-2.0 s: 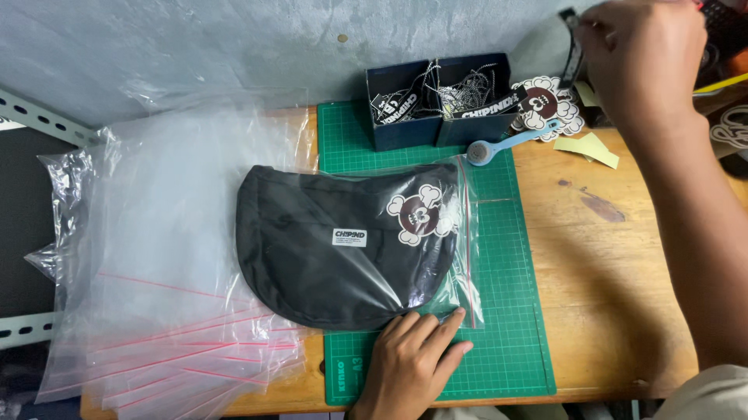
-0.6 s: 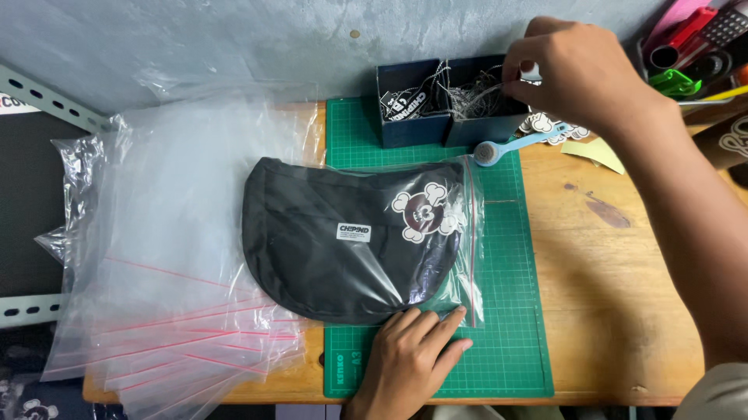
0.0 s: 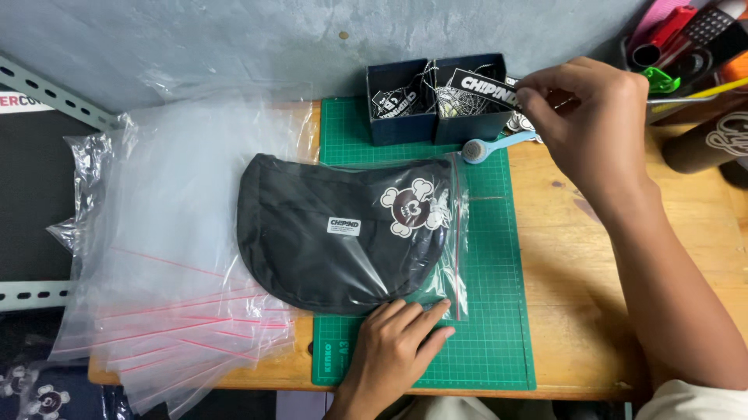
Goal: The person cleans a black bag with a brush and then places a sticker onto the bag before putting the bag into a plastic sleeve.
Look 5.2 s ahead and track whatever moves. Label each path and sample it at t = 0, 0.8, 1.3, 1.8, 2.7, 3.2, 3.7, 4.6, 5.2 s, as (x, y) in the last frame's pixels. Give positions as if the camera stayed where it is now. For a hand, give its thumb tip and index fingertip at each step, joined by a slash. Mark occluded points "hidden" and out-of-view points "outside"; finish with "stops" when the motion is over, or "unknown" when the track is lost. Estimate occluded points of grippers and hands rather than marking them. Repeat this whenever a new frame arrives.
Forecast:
black rectangular logo sticker: (485, 89) (505, 206) (415, 213) (376, 247) (351, 256) stops
left hand: (454, 327)/(449, 303) (480, 312)/(460, 313) (441, 288)/(438, 299) (440, 295)/(441, 308) (453, 310)/(453, 312) (455, 308)/(453, 308) (453, 312)/(454, 316) (453, 313)/(451, 319) (464, 316)/(458, 308)
right hand: (526, 91)/(522, 91) (538, 191)/(535, 198) (451, 215)/(450, 198) (405, 246)/(423, 237) (474, 85)/(460, 88) (462, 90)/(454, 101) (471, 94)/(461, 100) (478, 64)/(476, 64) (498, 96)/(496, 88)

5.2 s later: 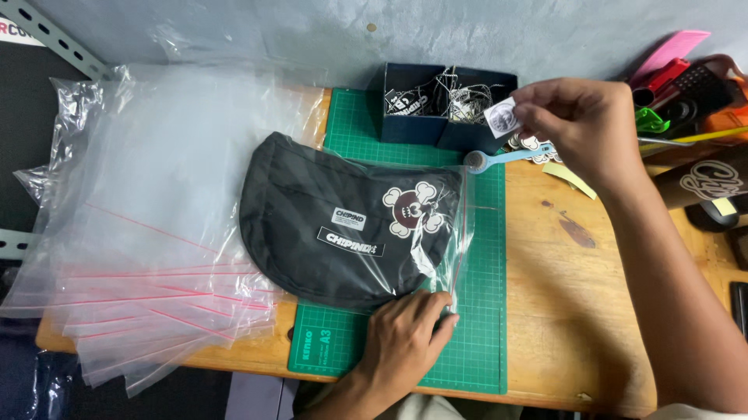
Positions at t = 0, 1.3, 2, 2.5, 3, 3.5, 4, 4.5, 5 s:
small square white sticker: (503, 118) (385, 241) stops
left hand: (454, 313)/(449, 305) (439, 309)/(455, 306) (439, 309)/(453, 301) (445, 322)/(451, 306) (440, 326)/(448, 323) (443, 327)/(448, 329) (441, 324)/(445, 332) (440, 330)/(451, 333) (449, 353)/(455, 349)
right hand: (516, 108)/(516, 100) (449, 242)/(434, 236) (420, 257)/(406, 239) (468, 245)/(443, 241) (460, 289)/(461, 300) (455, 318)/(459, 333) (452, 317)/(463, 330) (454, 305)/(462, 315) (470, 268)/(477, 278)

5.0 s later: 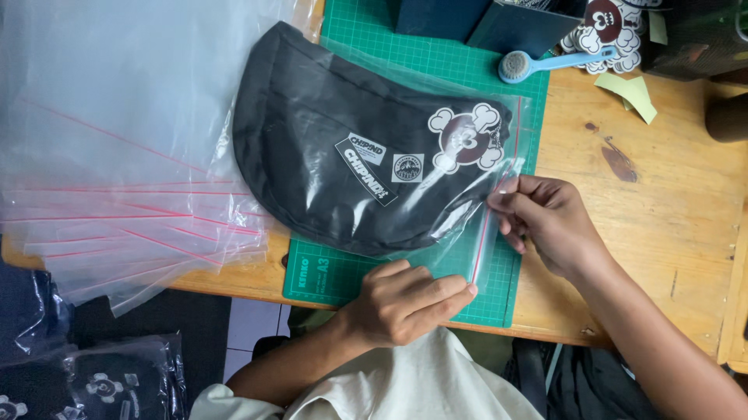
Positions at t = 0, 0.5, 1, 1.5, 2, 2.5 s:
black pouch in clear zip bag: (369, 149) (375, 150) (375, 151) (375, 149) (385, 151) (401, 156)
left hand: (466, 295)/(472, 290) (460, 305)/(472, 296) (464, 310)/(473, 302) (465, 301)/(473, 297) (481, 285)/(484, 289) (290, 159)/(266, 113)
right hand: (492, 199)/(499, 210) (513, 162)/(524, 183) (523, 128)/(531, 145) (526, 98)/(533, 118) (535, 87)/(532, 111) (499, 144)/(500, 102)

